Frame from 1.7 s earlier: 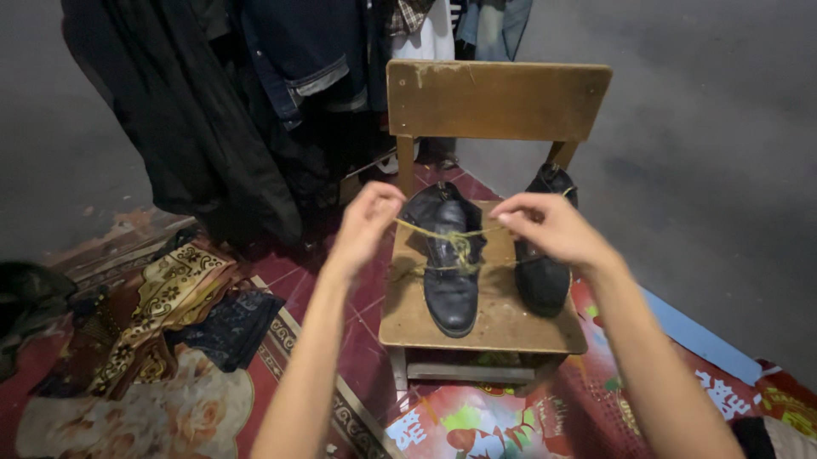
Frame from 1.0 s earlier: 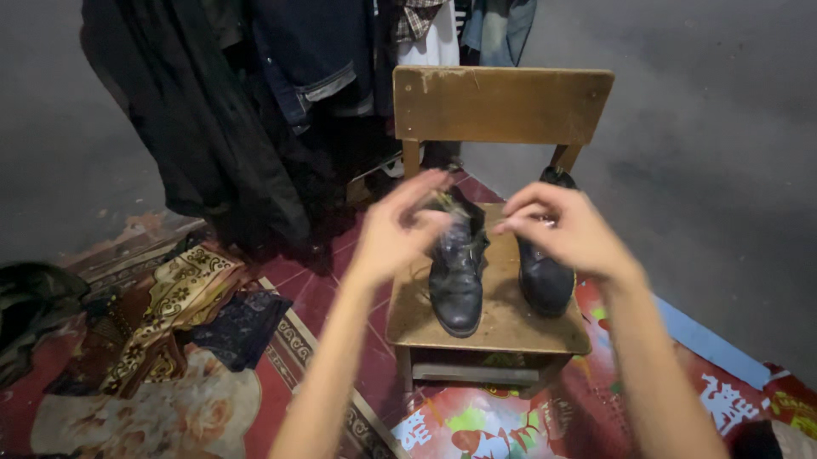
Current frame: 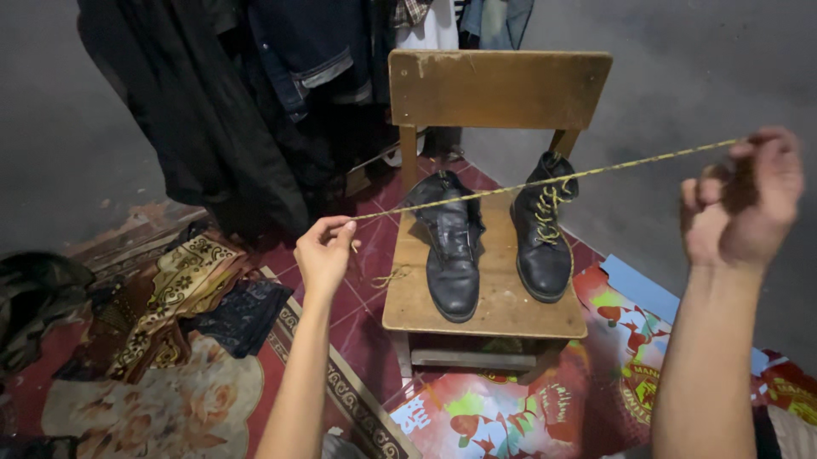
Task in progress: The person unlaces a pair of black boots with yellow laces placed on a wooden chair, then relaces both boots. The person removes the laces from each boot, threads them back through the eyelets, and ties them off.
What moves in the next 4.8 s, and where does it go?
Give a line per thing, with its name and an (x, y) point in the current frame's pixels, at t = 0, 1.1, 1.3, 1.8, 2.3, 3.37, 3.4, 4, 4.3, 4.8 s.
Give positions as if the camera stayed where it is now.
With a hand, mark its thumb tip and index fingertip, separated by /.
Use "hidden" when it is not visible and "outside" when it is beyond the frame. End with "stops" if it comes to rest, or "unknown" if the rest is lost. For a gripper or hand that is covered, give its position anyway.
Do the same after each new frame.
yellow shoelace: (536, 182) (465, 293) (468, 298) (472, 305) (472, 308) (477, 309) (477, 309) (479, 309) (479, 310) (469, 307)
left hand: (350, 225)/(349, 222) (434, 241)/(440, 236) (442, 250)/(447, 248) (447, 261)/(448, 251) (435, 261)/(438, 257) (475, 272)/(466, 263) (475, 272)/(466, 262) (469, 268)/(474, 257) (467, 271)/(471, 259) (452, 263)/(453, 258)
right hand: (772, 154)/(755, 155) (475, 255)/(465, 237) (468, 250)/(467, 245) (466, 256)/(462, 253) (476, 254)/(472, 254) (484, 277)/(486, 274) (485, 277)/(487, 273) (484, 266)/(486, 264) (482, 266)/(485, 260) (466, 267)/(465, 258)

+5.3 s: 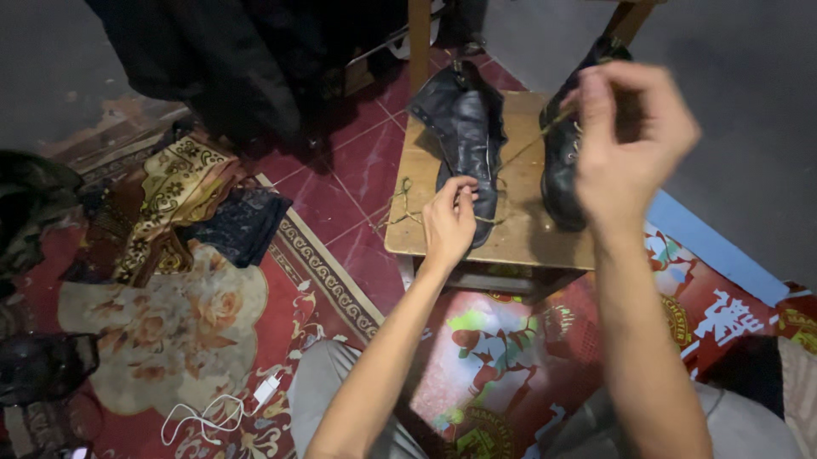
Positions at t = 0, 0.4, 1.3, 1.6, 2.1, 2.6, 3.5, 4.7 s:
yellow shoelace: (490, 179) (460, 207) (453, 210) (457, 211) (455, 213) (463, 216) (463, 211) (460, 203)
left hand: (467, 186)/(473, 181) (427, 174)/(423, 169) (450, 189)/(447, 181) (449, 188)/(446, 183) (446, 185)/(441, 181) (454, 189)/(452, 166) (454, 187)/(453, 179) (452, 196)/(448, 179)
right hand: (588, 79)/(589, 82) (457, 158)/(454, 155) (463, 179)/(463, 177) (463, 183)/(463, 180) (463, 185)/(458, 179) (466, 176)/(465, 172) (463, 178)/(464, 173) (456, 175)/(454, 169)

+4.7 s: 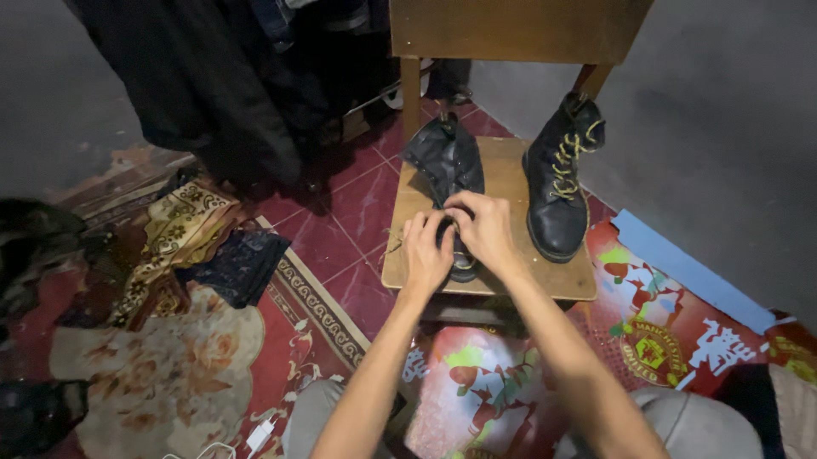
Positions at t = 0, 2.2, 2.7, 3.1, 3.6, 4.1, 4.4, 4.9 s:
yellow shoelace: (457, 236) hidden hidden (536, 114) (475, 218) (459, 226) (467, 215) (477, 240)
left hand: (449, 229)/(445, 214) (473, 231)/(437, 201) (441, 183)/(420, 158) (474, 79)/(487, 101) (439, 163)/(445, 170) (455, 201)/(456, 199) (439, 217)/(440, 221) (469, 203)/(453, 184)

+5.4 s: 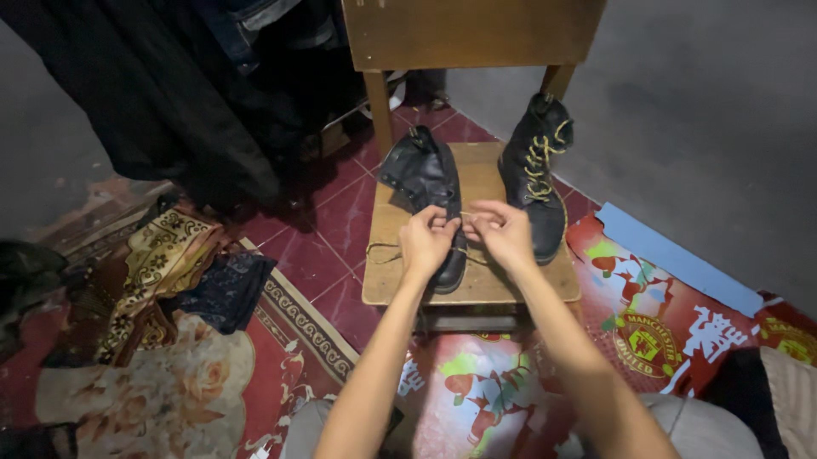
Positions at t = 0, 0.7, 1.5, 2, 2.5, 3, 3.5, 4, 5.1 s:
yellow shoelace: (460, 249) (457, 247) (451, 240) (444, 227) (435, 218) (443, 225) (428, 231) (378, 235) (411, 259)
left hand: (456, 219)/(449, 218) (450, 218)/(444, 215) (442, 216)/(440, 212) (378, 158)/(387, 163) (365, 154)/(379, 153) (434, 286)/(415, 264) (351, 249)/(363, 264) (40, 363)/(125, 317) (323, 215)/(330, 199)
right hand: (474, 217)/(472, 211) (464, 217)/(463, 215) (456, 217)/(459, 211) (488, 178)/(478, 164) (459, 181)/(456, 179) (523, 149)/(513, 154) (466, 224)/(458, 194) (473, 201)/(476, 196) (436, 222)/(445, 220)

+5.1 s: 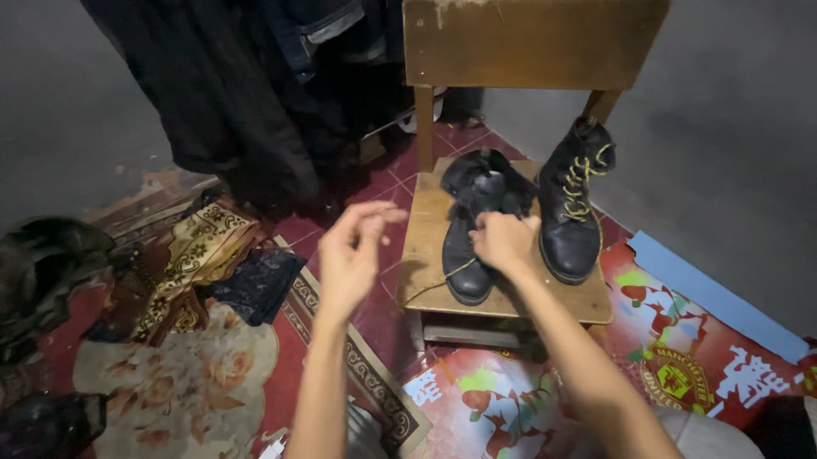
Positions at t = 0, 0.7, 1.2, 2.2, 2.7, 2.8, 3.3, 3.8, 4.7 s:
black boot with open flaps: (475, 224) (495, 225) (485, 228) (482, 227) (479, 224) (479, 223) (476, 219) (470, 222) (471, 224)
yellow shoelace: (457, 265) (486, 248) (476, 251) (489, 242) (493, 238) (493, 238) (498, 233) (476, 235) (480, 221)
left hand: (380, 216)/(387, 202) (477, 233)/(477, 227) (468, 237)/(468, 230) (473, 244)/(467, 236) (476, 249)/(462, 233) (475, 247)/(462, 233) (454, 213)/(449, 185) (444, 226)/(443, 198) (457, 225)/(450, 201)
right hand: (474, 236)/(483, 235) (491, 226)/(488, 232) (477, 234)/(477, 232) (517, 187)/(514, 191) unknown

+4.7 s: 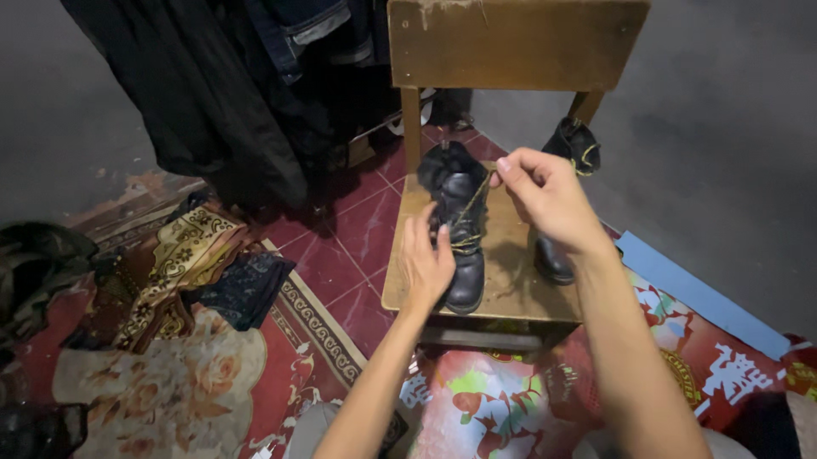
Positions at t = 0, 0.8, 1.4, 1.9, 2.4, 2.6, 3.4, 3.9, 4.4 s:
yellow shoelace: (466, 223) (439, 247) (458, 213) (496, 227) (500, 245) (516, 285) (475, 273) stops
left hand: (444, 228)/(436, 204) (436, 204)/(438, 208) (405, 189)/(405, 194) (449, 220)/(455, 228) (472, 235)/(468, 231) (480, 242)/(472, 236) (463, 228)/(456, 225) stops
right hand: (504, 164)/(497, 185) (451, 248)/(447, 255) (565, 159)/(549, 159) (727, 138)/(720, 91) (734, 99)/(690, 139) (610, 162)/(602, 153) (477, 229)/(476, 220) stops

